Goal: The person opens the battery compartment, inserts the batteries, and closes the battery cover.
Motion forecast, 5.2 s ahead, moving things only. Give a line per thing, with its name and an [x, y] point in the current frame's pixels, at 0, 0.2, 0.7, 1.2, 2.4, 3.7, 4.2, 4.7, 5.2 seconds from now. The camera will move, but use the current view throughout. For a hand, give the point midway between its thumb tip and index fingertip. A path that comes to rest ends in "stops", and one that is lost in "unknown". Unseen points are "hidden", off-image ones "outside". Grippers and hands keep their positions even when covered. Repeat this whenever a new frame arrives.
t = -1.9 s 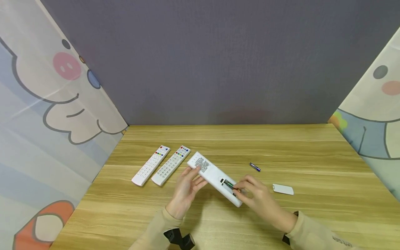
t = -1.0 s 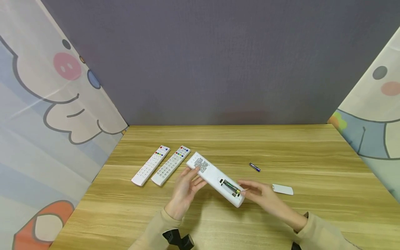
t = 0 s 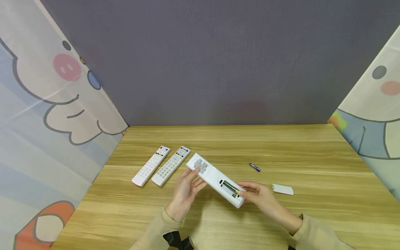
right hand: [239, 192] [239, 192] [238, 194] [238, 195] [243, 186] [256, 167] [256, 168] [255, 170] [256, 172]

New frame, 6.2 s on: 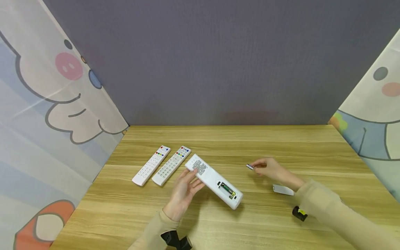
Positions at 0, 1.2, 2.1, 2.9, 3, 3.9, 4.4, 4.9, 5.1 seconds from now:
green and gold battery: [228, 189] [231, 190] [234, 191] [235, 192] [235, 192] [234, 192] [233, 194] [235, 196] [235, 197]
blue and silver battery: [251, 167] [239, 179] [232, 186] [232, 191] [232, 191] [231, 194] [230, 196] [232, 198] [232, 199]
right hand: [254, 171] [241, 179] [231, 183] [228, 189] [229, 190] [229, 201] [230, 207] stops

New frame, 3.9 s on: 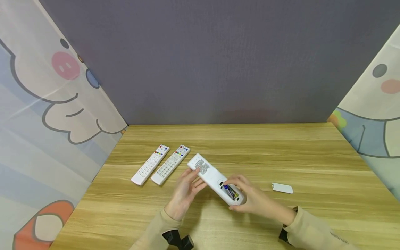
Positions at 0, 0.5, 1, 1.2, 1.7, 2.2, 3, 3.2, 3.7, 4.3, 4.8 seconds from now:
blue and silver battery: [229, 192] [228, 195] [230, 197] [231, 198] [230, 201] [229, 200] [226, 196] [226, 196] stops
right hand: [227, 200] [229, 206] [229, 207] [229, 208] [229, 211] [228, 212] [234, 207] [239, 203] [252, 193] [268, 189] [275, 190]

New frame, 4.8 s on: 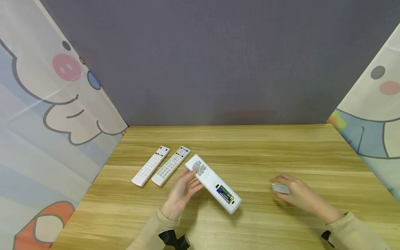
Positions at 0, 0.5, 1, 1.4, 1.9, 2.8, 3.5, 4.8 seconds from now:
white battery cover: [281, 189] [282, 189] [281, 189] [280, 189] [280, 189] [272, 186] [262, 187] [240, 188]
right hand: [275, 191] [279, 192] [280, 193] [279, 194] [279, 193] [270, 189] [262, 190] [240, 189]

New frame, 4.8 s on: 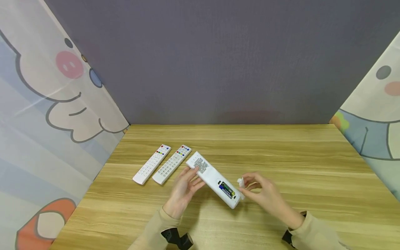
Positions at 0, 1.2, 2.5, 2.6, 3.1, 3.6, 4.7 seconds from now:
white battery cover: [242, 187] [233, 187] [229, 190] [229, 190] [228, 192] stops
right hand: [242, 188] [233, 190] [224, 193] [224, 193] [224, 198] [224, 202] [225, 202]

